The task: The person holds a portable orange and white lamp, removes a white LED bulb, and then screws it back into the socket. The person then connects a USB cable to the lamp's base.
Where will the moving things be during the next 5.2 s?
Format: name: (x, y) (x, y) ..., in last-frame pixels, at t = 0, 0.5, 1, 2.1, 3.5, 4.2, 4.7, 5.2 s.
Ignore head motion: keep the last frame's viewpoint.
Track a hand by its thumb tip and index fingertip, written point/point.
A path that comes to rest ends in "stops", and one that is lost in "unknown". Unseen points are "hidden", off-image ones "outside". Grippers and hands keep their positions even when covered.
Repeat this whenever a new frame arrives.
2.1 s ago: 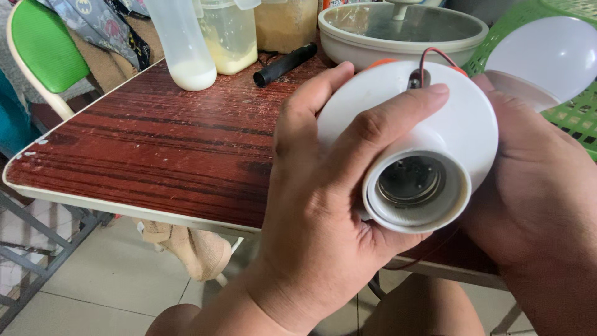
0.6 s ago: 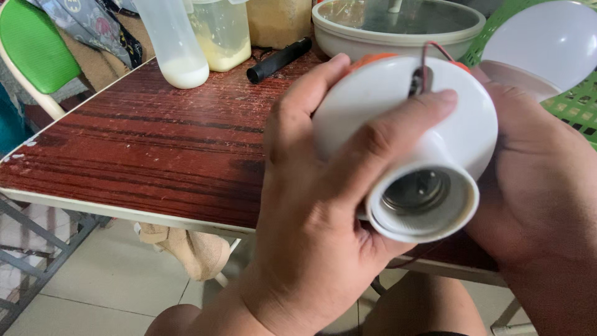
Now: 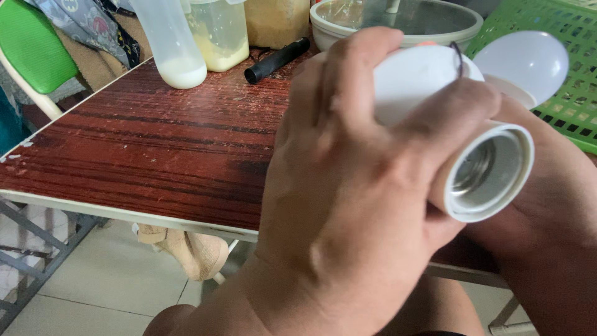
orange and white lamp socket base: (434, 117) (326, 114) (350, 111) (255, 95) (367, 141) (367, 147) (360, 146) (360, 143)
white LED bulb: (518, 73) (472, 98) (541, 48) (479, 95) (553, 72) (528, 65) (536, 72) (522, 76)
left hand: (463, 201)/(479, 97) (374, 129)/(326, 78) (362, 118)/(314, 64) (189, 78)/(278, 46) (417, 137)/(380, 79) (435, 117)/(386, 90) (412, 101)/(358, 67) (379, 145)/(360, 81)
right hand: (448, 99)/(395, 95) (458, 72)/(435, 56) (485, 48)/(435, 41) (508, 51)/(427, 47) (492, 78)/(470, 62) (457, 78)/(421, 55) (473, 81)/(451, 61) (437, 161)/(431, 95)

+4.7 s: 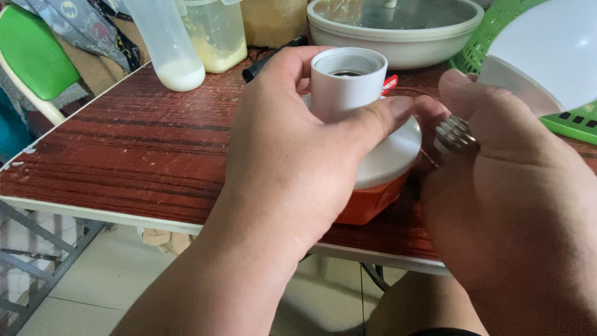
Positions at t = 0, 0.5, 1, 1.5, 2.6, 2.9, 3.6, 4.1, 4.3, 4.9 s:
orange and white lamp socket base: (356, 145) (355, 142) (351, 143) (345, 149) (349, 148) (348, 145) (359, 159) (356, 152) (359, 150) (359, 148)
white LED bulb: (534, 67) (519, 71) (523, 68) (548, 36) outside (501, 33) (491, 67) (488, 66) (523, 12) outside
left hand: (407, 99)/(353, 65) (374, 144)/(354, 80) (375, 211)/(339, 82) (369, 211)/(328, 89) (367, 214)/(320, 90) (362, 125)/(352, 86) (389, 130)/(348, 81) (391, 119)/(341, 79) (396, 118)/(341, 79) (373, 150)/(353, 96)
right hand: (469, 77)/(448, 57) (435, 159)/(427, 93) (458, 95)/(407, 93) (491, 47)/(475, 60) outside (515, 22)/(486, 14) (514, 42)/(462, 53) (511, 44)/(467, 47) (485, 18)/(488, 13) (352, 3)/outside

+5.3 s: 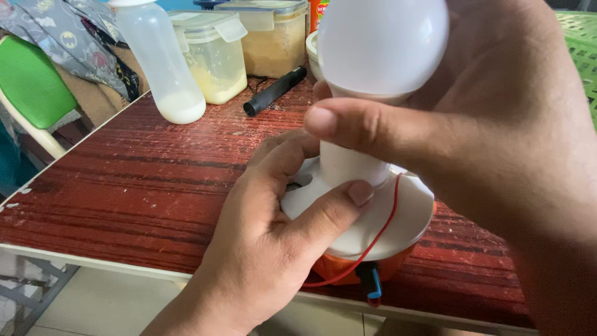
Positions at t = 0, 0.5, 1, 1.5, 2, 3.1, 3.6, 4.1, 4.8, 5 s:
white LED bulb: (378, 56) (361, 64) (360, 55) (367, 51) (367, 51) (352, 59) (356, 65) (359, 56) stops
left hand: (363, 190)/(352, 151) (361, 191)/(354, 155) (354, 185)/(347, 146) (358, 186)/(348, 147) (359, 184)/(353, 146) (357, 191)/(346, 146) (358, 189)/(348, 145) (352, 181)/(348, 147) (355, 190)/(346, 150) (358, 192)/(346, 147)
right hand: (326, 123)/outside (393, 48)/(355, 14) (344, 60)/outside (361, 29)/outside (411, 46)/outside (355, 59)/outside outside (385, 48)/outside outside (388, 22)/outside

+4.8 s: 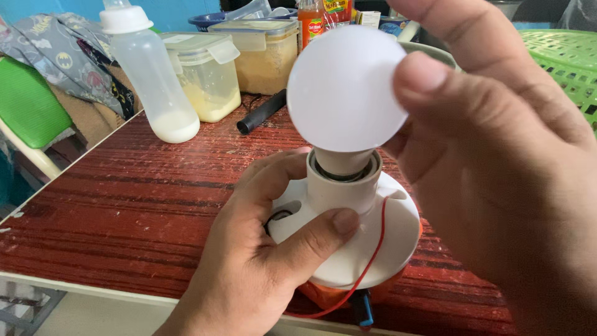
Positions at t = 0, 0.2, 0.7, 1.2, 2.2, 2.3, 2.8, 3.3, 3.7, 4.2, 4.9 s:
right hand: (413, 45)/outside (367, 71)/(363, 15) (380, 63)/(340, 3) (395, 71)/outside (330, 111)/(361, 1) (372, 66)/outside (332, 117)/(369, 5) (344, 109)/(351, 18) (311, 133)/(353, 13) (315, 140)/(323, 56) (307, 148)/(329, 51)

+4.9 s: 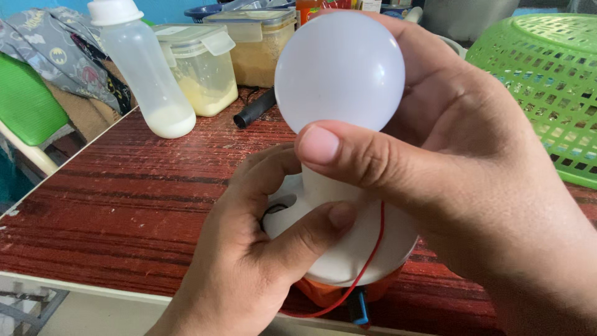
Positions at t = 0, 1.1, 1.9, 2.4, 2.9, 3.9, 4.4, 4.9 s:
orange and white lamp socket base: (340, 227) (345, 220) (347, 208) (342, 198) (342, 200) (343, 198) (339, 203) (345, 199)
white LED bulb: (339, 86) (342, 82) (349, 74) (339, 73) (339, 73) (339, 73) (339, 73) (341, 68)
left hand: (341, 212)/(329, 159) (346, 204)/(329, 160) (359, 263)/(322, 146) (362, 250)/(311, 143) (361, 254)/(312, 142) (361, 251)/(311, 141) (348, 230)/(327, 145) (368, 171)/(334, 134)
right hand: (292, 136)/(318, 35) (341, 286)/(383, 152) (392, 253)/(429, 197) (398, 247)/(413, 242) (400, 246)/(407, 244) (400, 254)/(416, 234) (416, 199)/(449, 160) (286, 117)/outside

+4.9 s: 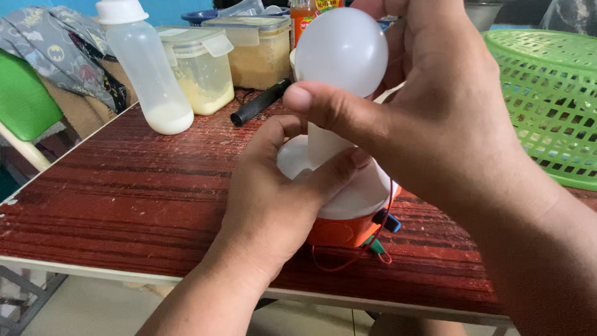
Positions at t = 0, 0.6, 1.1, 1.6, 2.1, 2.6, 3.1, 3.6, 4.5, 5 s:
white LED bulb: (340, 63) (342, 66) (346, 64) (346, 69) (345, 66) (346, 67) (341, 70) (348, 66) (349, 49) (479, 113)
left hand: (361, 155)/(331, 126) (361, 152)/(332, 137) (363, 155)/(334, 138) (364, 156)/(330, 134) (363, 156)/(332, 135) (367, 150)/(336, 132) (370, 154)/(336, 124) (367, 153)/(333, 136) (371, 153)/(338, 135) (366, 162)/(351, 140)
right hand: (294, 102)/(356, 3) (330, 95)/(324, 36) (287, 99)/(320, 26) (326, 73)/(331, 17) (328, 91)/(323, 23) (312, 101)/(333, 44) (292, 130)/(307, 57) (349, 102)/(337, 60) (379, 86)/(377, 63) (482, 118)/(457, 87)

